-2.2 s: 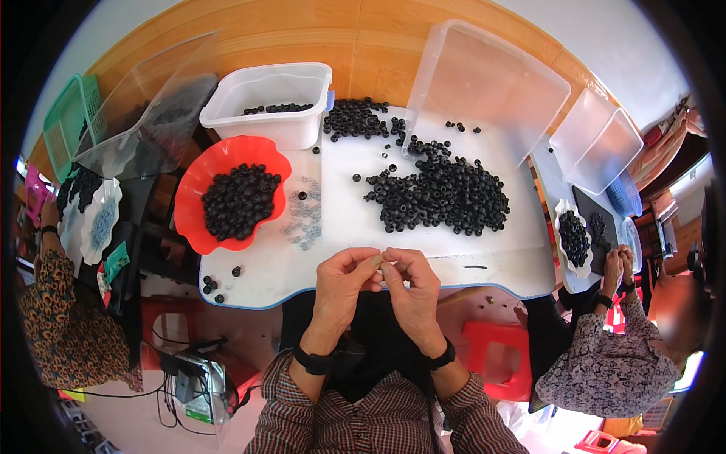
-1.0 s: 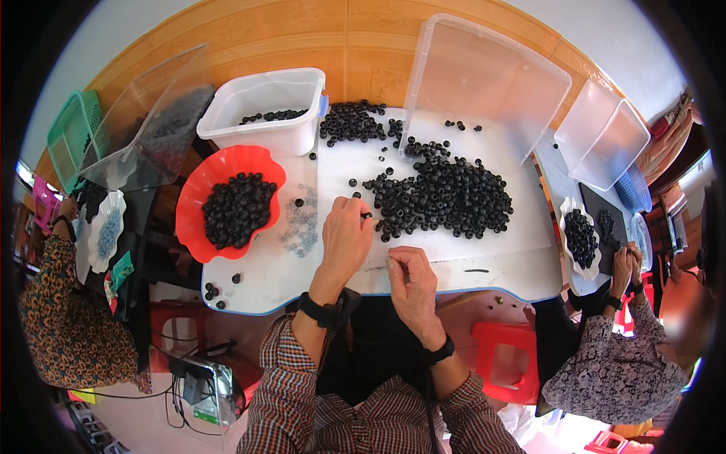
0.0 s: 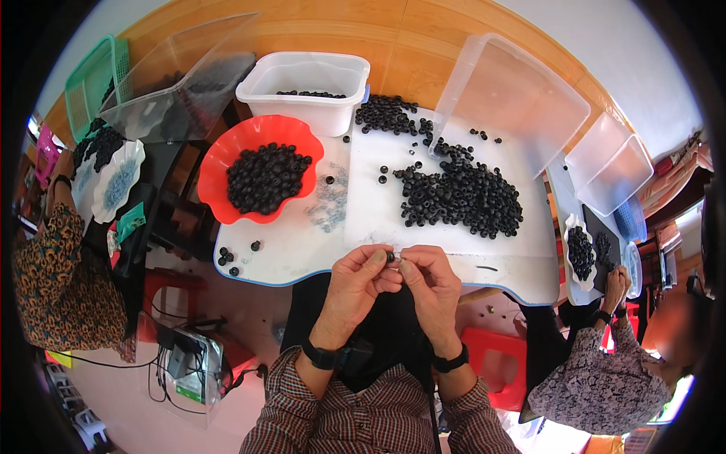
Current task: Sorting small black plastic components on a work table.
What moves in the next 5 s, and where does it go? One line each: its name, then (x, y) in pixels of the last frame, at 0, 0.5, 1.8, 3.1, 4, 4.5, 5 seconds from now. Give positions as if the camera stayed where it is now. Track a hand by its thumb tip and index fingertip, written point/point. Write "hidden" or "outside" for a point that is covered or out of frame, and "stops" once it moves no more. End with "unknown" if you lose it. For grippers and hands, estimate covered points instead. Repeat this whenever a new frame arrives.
round black plastic shell: (390, 257) (385, 262) (362, 260) (360, 255) (366, 260) (369, 264) (372, 263)
small black plastic insert: hidden hidden hidden (377, 241) (371, 257) (378, 259) (386, 258)
left hand: (376, 254)/(389, 249) (375, 259)/(384, 254) (350, 256)/(360, 251) (348, 252)/(362, 246) (354, 257)/(366, 250) (359, 260)/(371, 254) (359, 259)/(373, 254)
right hand: (404, 265)/(406, 257) (393, 270)/(395, 261) (408, 221)/(414, 218) (381, 244)/(376, 240) (378, 256)/(371, 250) (383, 265)/(376, 249) (388, 262)/(384, 251)

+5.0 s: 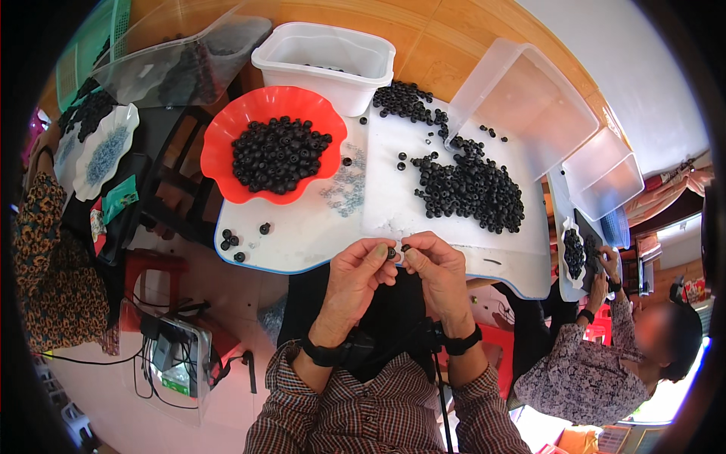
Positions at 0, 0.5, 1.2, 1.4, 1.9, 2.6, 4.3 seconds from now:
left hand: (379, 247)/(392, 243) (379, 248)/(391, 242) (382, 250)/(388, 240) (386, 256)/(387, 243) (376, 257)/(389, 244) (349, 229)/(354, 223) (348, 268)/(344, 268)
right hand: (409, 252)/(405, 240) (399, 256)/(396, 243) (396, 259)/(394, 249) (392, 263)/(391, 253) (405, 266)/(405, 250) (395, 274)/(393, 262) (434, 323)/(427, 306)

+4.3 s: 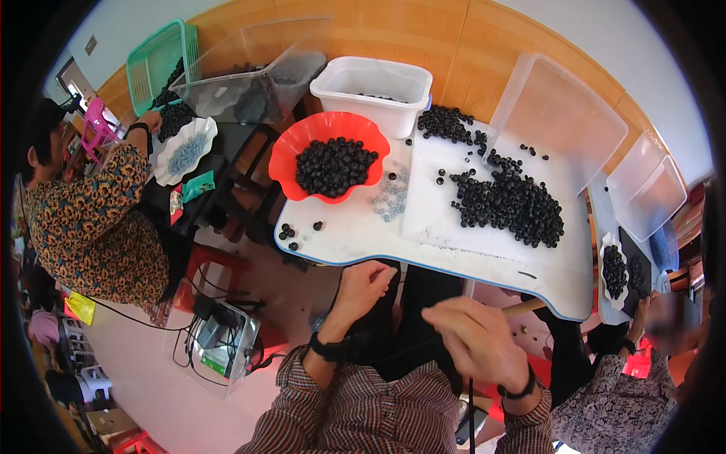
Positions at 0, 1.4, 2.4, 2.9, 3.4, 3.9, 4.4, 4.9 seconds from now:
left hand: (392, 270)/(389, 272) (371, 212)/(380, 186) (378, 216)/(376, 205) (368, 210)/(368, 204) (368, 213)/(369, 209) (375, 221)/(374, 213) (381, 230)/(381, 220) (376, 220)/(375, 212)
right hand: (456, 320)/(450, 300) (462, 301)/(461, 293) (453, 308)/(453, 302) (419, 297)/(422, 294) (409, 283)/(408, 276) (401, 246)/(398, 240) (390, 228)/(387, 235) (399, 229)/(397, 230)

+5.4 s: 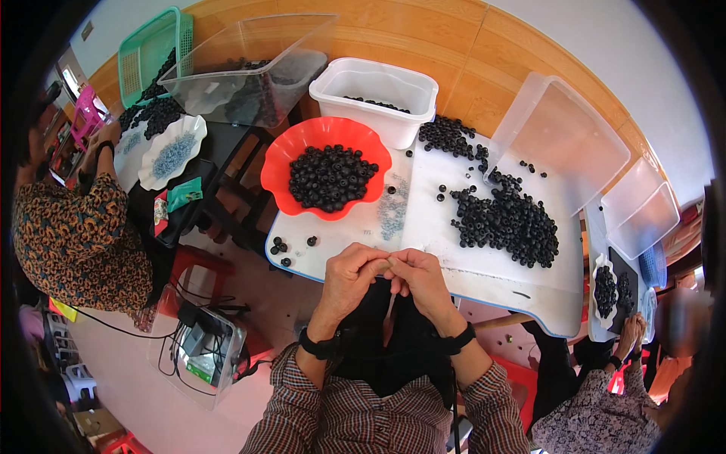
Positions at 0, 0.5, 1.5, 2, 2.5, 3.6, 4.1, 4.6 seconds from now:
left hand: (385, 262)/(387, 251) (377, 245)/(374, 245) (397, 260)/(401, 254) (461, 256)/(461, 245) (459, 244)/(455, 240) (427, 269)/(441, 260) (441, 256)/(440, 251) (447, 236)/(450, 230)
right hand: (392, 258)/(386, 261) (389, 259)/(391, 257) (405, 272)/(406, 265) (472, 270)/(473, 267) (470, 257)/(471, 251) (463, 283)/(465, 275) stops

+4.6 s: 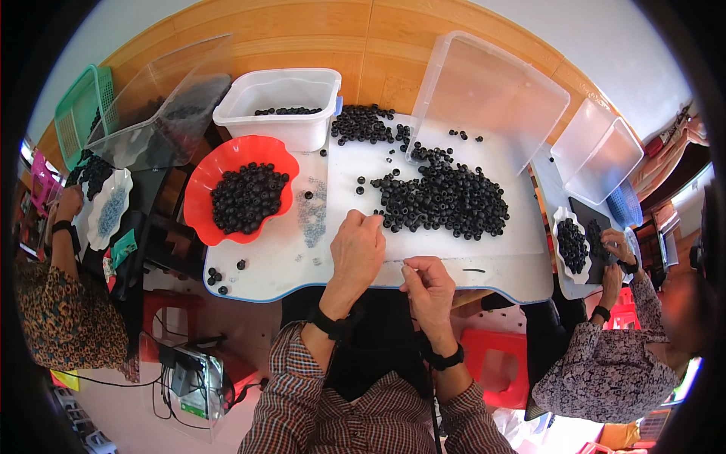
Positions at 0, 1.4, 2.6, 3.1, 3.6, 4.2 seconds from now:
round black plastic shell: (378, 213) (378, 269) (364, 293) (363, 288) (364, 288) (358, 281)
small black plastic insert: hidden hidden hidden hidden (390, 215) (374, 266)
left hand: (376, 228)/(378, 222) (365, 268)/(375, 260) (356, 292)/(367, 284) (355, 286)/(366, 278) (354, 286)/(366, 279) (349, 282)/(360, 270)
right hand: (406, 270)/(408, 265) (392, 280)/(391, 273) (371, 296)/(373, 292) (394, 221)/(394, 215) (397, 224)/(398, 219) (380, 269)/(376, 261)

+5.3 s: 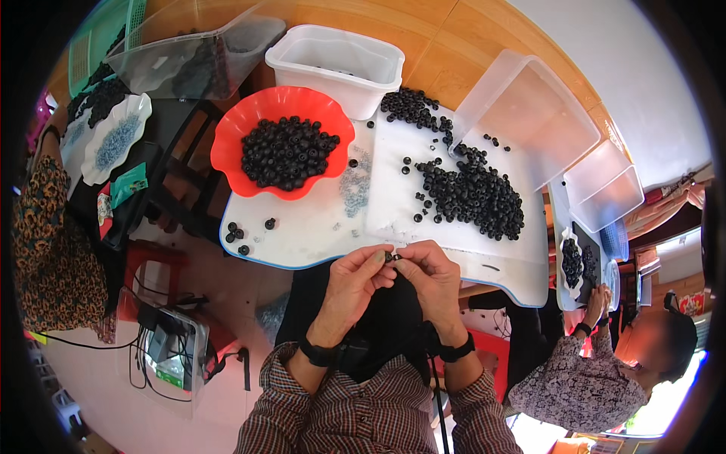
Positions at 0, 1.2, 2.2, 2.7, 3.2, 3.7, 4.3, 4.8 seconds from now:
left hand: (377, 256)/(389, 247) (384, 259)/(391, 250) (394, 267)/(395, 259) (381, 265)/(392, 257) (365, 256)/(380, 251) (300, 178)/(304, 174) (334, 225)/(331, 217) (374, 245)/(372, 244)
right hand: (400, 262)/(401, 253) (399, 264)/(400, 259) (396, 275)/(397, 266) (397, 273)/(399, 266) (400, 270)/(402, 262) (393, 273)/(394, 267) (381, 274)/(381, 267) (390, 264)/(391, 252)

